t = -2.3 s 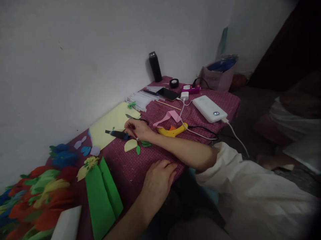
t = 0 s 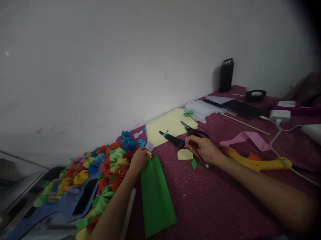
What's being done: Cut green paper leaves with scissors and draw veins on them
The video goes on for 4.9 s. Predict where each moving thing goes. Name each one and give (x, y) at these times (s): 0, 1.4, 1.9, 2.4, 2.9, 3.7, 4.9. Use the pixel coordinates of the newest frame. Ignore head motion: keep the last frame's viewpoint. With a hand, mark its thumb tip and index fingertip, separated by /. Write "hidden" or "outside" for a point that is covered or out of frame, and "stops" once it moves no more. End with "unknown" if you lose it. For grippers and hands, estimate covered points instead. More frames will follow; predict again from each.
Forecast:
right hand: (188, 146)/(187, 147) (189, 145)/(188, 146) (191, 143)/(188, 144) (192, 150)/(188, 151) (190, 148)/(187, 149) (191, 144)/(187, 144) (194, 139)/(191, 139)

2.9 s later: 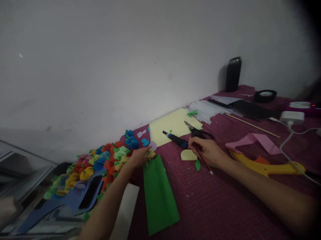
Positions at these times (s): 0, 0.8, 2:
red pencil: (201, 157) (202, 155) (206, 151)
left hand: (144, 156)/(148, 145) (143, 162)/(147, 159) (147, 151)/(148, 153)
right hand: (193, 148)/(190, 149) (194, 145)/(190, 145) (198, 139)/(195, 139)

